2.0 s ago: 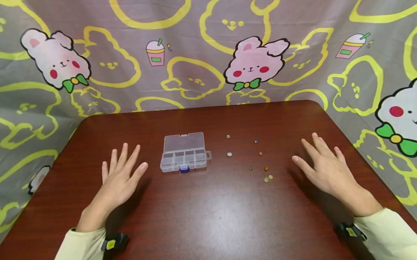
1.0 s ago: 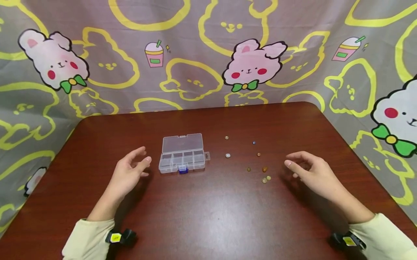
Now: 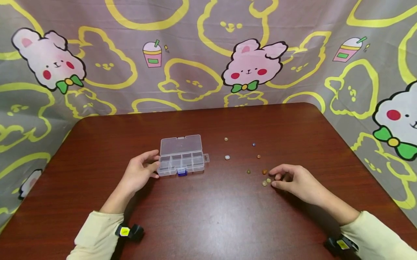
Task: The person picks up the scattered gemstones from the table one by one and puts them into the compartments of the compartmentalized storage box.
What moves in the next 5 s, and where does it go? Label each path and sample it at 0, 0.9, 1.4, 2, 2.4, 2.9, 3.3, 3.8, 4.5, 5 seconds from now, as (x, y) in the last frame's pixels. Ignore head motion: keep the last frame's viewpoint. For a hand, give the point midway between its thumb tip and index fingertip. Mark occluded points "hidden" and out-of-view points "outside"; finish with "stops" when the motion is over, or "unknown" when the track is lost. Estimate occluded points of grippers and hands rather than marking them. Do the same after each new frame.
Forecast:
pale yellow-green gemstone: (268, 181) (269, 181) (269, 181) (270, 181) (271, 182) (273, 180) (272, 178) (262, 171) (239, 165) (219, 158)
right hand: (271, 180) (270, 181) (269, 182) (271, 184) (273, 183) (275, 182) (273, 179) (261, 173) (239, 166) (218, 159)

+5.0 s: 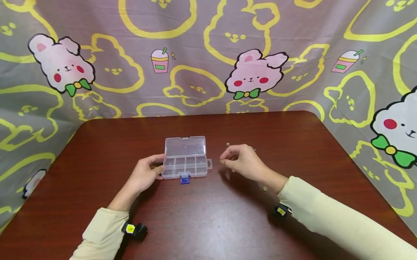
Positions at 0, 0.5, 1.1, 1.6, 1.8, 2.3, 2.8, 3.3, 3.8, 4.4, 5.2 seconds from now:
pale yellow-green gemstone: (222, 161) (208, 158) (191, 158) (176, 159) (173, 159) (168, 160) (168, 160) (173, 163) stops
right hand: (221, 162) (207, 159) (190, 159) (175, 159) (171, 159) (166, 160) (166, 160) (169, 159) (178, 160) (202, 164) (242, 172)

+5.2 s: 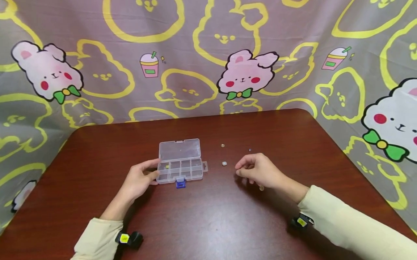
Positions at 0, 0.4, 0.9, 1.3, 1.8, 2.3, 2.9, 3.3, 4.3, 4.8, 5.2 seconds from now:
right hand: (237, 174) (256, 182) (264, 186) (263, 187) (263, 188) stops

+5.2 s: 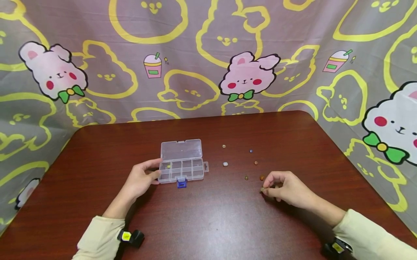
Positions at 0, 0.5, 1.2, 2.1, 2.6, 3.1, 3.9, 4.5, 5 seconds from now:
pale beige gemstone: (263, 190) (255, 189) (239, 185) (222, 172) (213, 169) (206, 166) (198, 162) (189, 160) (178, 161)
right hand: (265, 191) (256, 190) (238, 185) (221, 173) (213, 170) (206, 167) (197, 163) (187, 162) (177, 162)

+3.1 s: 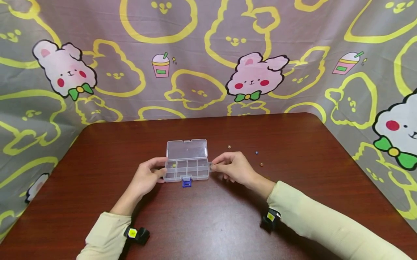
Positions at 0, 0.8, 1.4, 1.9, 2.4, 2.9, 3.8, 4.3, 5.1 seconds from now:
pale beige gemstone: (212, 166) (203, 162) (194, 160) (184, 161) (181, 161) (182, 161) (183, 166) stops
right hand: (212, 167) (203, 163) (192, 161) (183, 161) (180, 161) (181, 161) (200, 163) (220, 170) (251, 180)

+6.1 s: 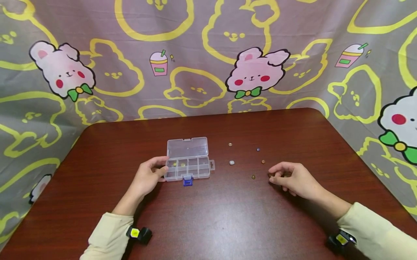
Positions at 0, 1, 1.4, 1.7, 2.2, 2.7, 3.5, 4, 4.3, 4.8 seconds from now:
amber gemstone: (270, 176) (270, 175) (271, 175) (271, 175) (268, 174) (260, 172) (239, 168) (229, 167) (223, 165) (208, 162)
right hand: (270, 178) (271, 177) (271, 177) (271, 177) (268, 177) (259, 174) (238, 170) (228, 168) (221, 166) (206, 164)

